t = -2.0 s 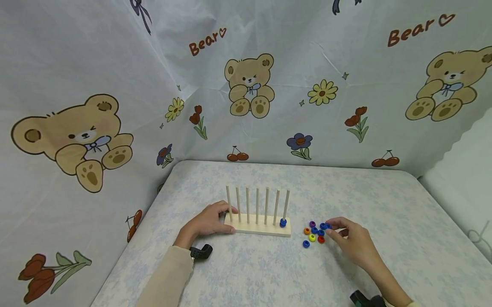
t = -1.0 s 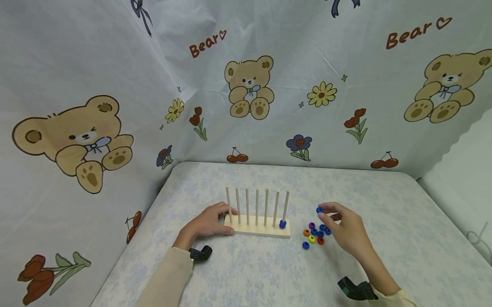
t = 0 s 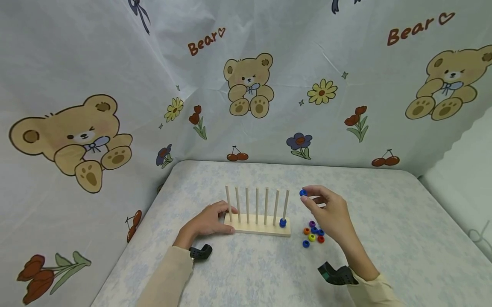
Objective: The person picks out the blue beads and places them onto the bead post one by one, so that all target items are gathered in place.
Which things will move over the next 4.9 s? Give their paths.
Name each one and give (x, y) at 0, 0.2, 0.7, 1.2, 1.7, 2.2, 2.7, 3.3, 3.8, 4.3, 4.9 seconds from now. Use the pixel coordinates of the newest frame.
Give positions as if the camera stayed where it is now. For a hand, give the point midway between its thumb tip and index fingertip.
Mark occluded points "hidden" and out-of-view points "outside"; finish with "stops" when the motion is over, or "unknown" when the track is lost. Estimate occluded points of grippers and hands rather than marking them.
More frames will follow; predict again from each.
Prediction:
blue bead: (303, 193) (300, 190) (296, 182) (293, 183) (291, 182) (291, 183) (290, 185) (289, 185) (287, 187) stops
right hand: (307, 194) (303, 192) (299, 184) (296, 184) (295, 183) (295, 183) (293, 185) (292, 186) (291, 188) stops

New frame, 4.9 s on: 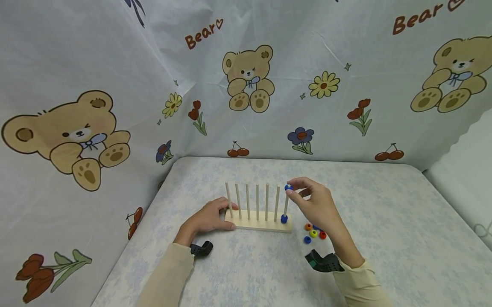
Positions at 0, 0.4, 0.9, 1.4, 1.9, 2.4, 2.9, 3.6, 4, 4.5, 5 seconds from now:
blue bead: (288, 188) (288, 188) (285, 214) stops
right hand: (291, 188) (291, 189) (293, 189) (297, 185) (305, 180) (319, 179) (329, 178) (339, 187) (343, 193) (343, 200) (341, 205)

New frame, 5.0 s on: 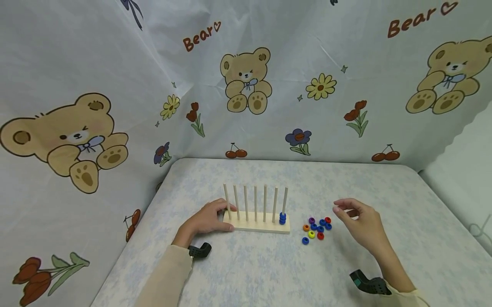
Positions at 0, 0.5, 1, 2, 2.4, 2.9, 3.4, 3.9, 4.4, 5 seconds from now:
right hand: (338, 206) (337, 213) (337, 216) (334, 223) stops

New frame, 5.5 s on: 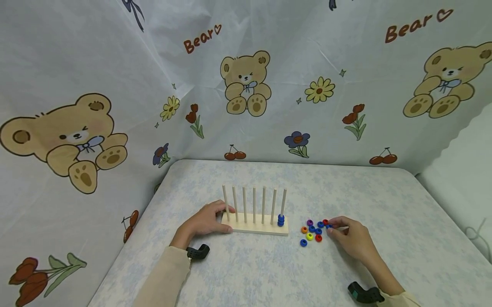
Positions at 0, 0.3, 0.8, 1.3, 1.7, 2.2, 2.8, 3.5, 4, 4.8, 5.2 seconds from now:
blue bead: (329, 226) (330, 223) (328, 219) (324, 214) (321, 213) (312, 211) (309, 200) (307, 184) (301, 177) (294, 180) (289, 183)
right hand: (332, 228) (332, 226) (332, 221) (328, 215) (324, 213) (316, 212) (313, 201) (311, 185) (305, 179) (297, 180) (292, 183)

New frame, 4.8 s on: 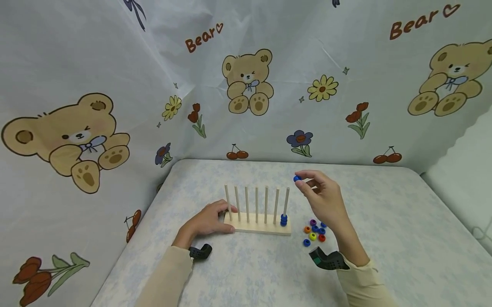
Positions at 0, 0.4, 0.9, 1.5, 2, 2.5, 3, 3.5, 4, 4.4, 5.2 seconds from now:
blue bead: (297, 179) (292, 182) (288, 184) (288, 185) (287, 187) (287, 189) (287, 190) (284, 213) stops
right hand: (300, 180) (295, 183) (290, 185) (290, 186) (289, 188) (289, 190) (288, 191) (289, 189) (291, 188) (293, 187) (308, 181)

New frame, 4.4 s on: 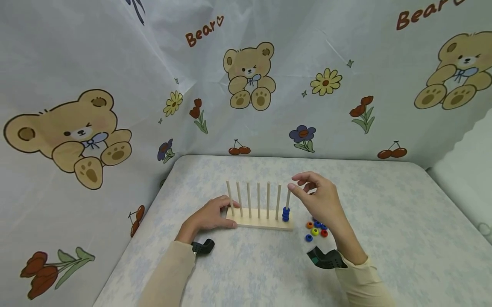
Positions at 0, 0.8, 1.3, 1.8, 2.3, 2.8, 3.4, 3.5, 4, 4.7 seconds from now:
right hand: (295, 184) (310, 178) (322, 175) (337, 181) (343, 182) (339, 189) (336, 198) (335, 200) (331, 213) (328, 221)

